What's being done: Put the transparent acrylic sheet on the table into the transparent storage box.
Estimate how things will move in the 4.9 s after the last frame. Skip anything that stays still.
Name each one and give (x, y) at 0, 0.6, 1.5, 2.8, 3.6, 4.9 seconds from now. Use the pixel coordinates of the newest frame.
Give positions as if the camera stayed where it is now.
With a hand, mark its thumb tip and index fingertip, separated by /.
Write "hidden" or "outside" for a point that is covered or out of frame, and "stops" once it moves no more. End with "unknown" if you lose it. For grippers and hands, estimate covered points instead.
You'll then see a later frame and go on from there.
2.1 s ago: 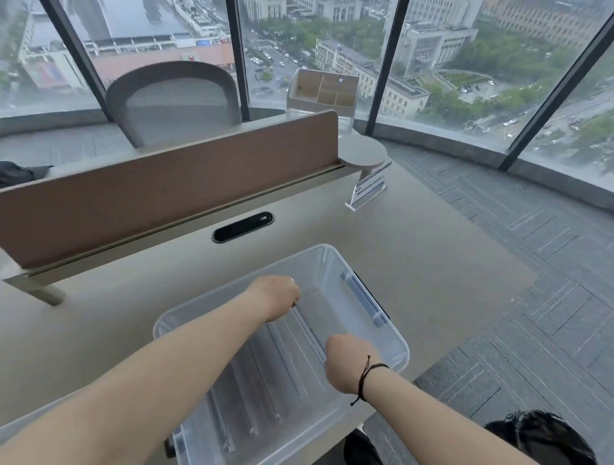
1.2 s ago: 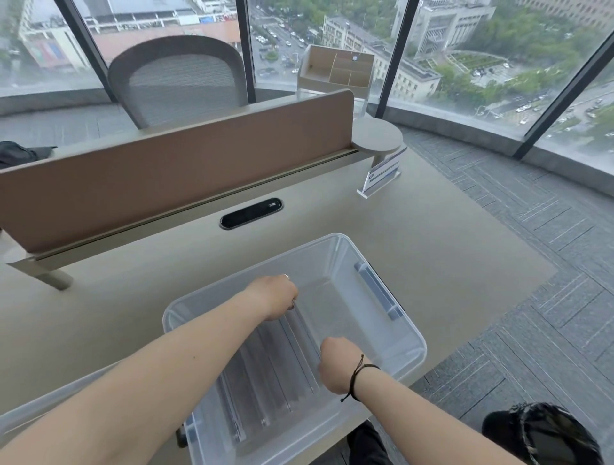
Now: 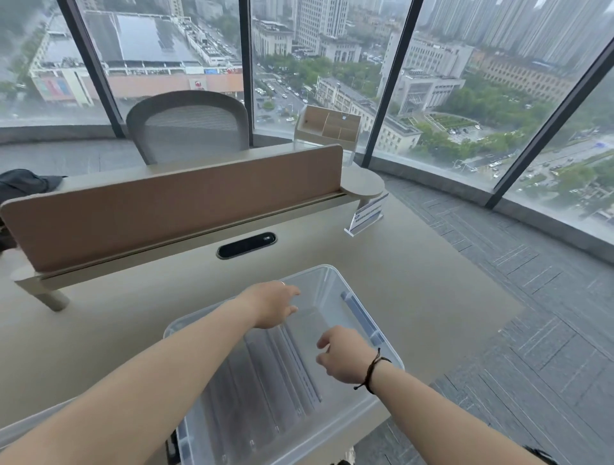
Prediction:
clear acrylic sign holder: (366, 215) (366, 215) (366, 215) (371, 221) (348, 212) (292, 297)
left hand: (296, 304)/(298, 288) (323, 259)/(323, 244) (378, 201)/(370, 200) (358, 214)/(358, 217) (352, 201)/(343, 206) (294, 311)/(293, 336)
right hand: (320, 353)/(320, 343) (331, 280)/(327, 267) (412, 205)/(410, 197) (388, 204)/(389, 206) (385, 197)/(392, 199) (296, 267)/(295, 264)

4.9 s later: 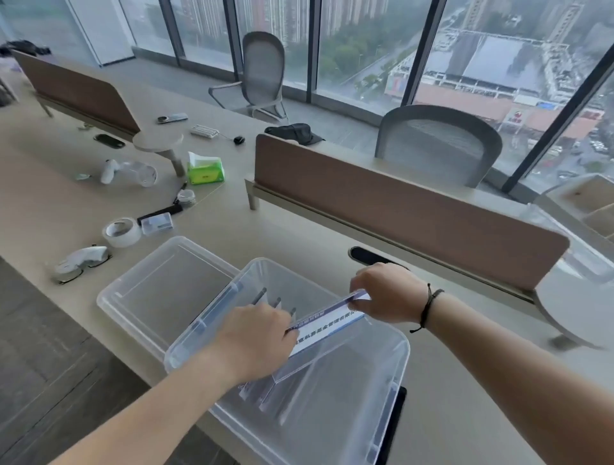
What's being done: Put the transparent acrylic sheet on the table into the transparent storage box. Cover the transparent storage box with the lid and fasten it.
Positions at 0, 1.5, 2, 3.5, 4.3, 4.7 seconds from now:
clear acrylic sign holder: (325, 319) (324, 382) stops
transparent storage box lid: (209, 222) (209, 222) (209, 222) (209, 222) (209, 222) (130, 266)
left hand: (297, 322)/(276, 336) (307, 416)/(298, 429) (313, 416)/(303, 430) (298, 310)/(287, 320) (140, 261)/(142, 267) (120, 274)/(118, 275)
right hand: (347, 300)/(353, 298) (346, 353)/(350, 356) (344, 352)/(353, 355) (302, 300)/(296, 304) (209, 251)/(212, 254) (225, 265)/(226, 267)

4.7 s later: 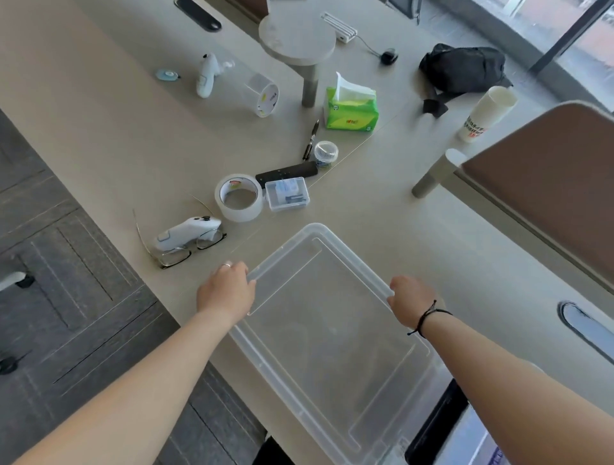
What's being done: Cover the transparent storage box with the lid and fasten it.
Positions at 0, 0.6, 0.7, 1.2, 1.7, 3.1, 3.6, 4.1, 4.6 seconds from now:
transparent storage box lid: (334, 345) (324, 326) (322, 314) (337, 295) (432, 382) outside outside outside outside
left hand: (251, 277)/(245, 272) (243, 254)/(236, 257) (240, 243)/(232, 246) (241, 195)/(233, 197) (350, 279)/(334, 279) outside/(461, 456) outside outside outside
right hand: (397, 295)/(394, 296) (393, 286)/(391, 289) (393, 276)/(392, 277) (427, 224)/(430, 232) (578, 324)/(566, 329) outside outside outside outside

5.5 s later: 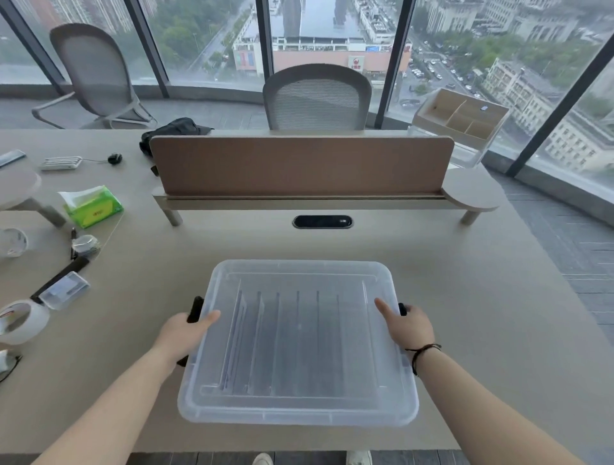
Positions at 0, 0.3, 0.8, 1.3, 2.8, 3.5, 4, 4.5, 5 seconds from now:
left hand: (219, 310)/(206, 332) (213, 310)/(203, 329) (208, 311)/(200, 321) (208, 311)/(200, 322) (275, 291)/(264, 265) (293, 303)/(287, 276) (292, 304)/(286, 279) (294, 296)/(289, 277) (260, 320)/(261, 289)
right hand: (376, 299)/(390, 316) (383, 303)/(396, 320) (391, 305)/(398, 320) (392, 305)/(397, 321) (320, 289)/(336, 264) (298, 303)/(306, 277) (299, 302)/(306, 277) (297, 304)/(305, 285) (313, 326)/(315, 299)

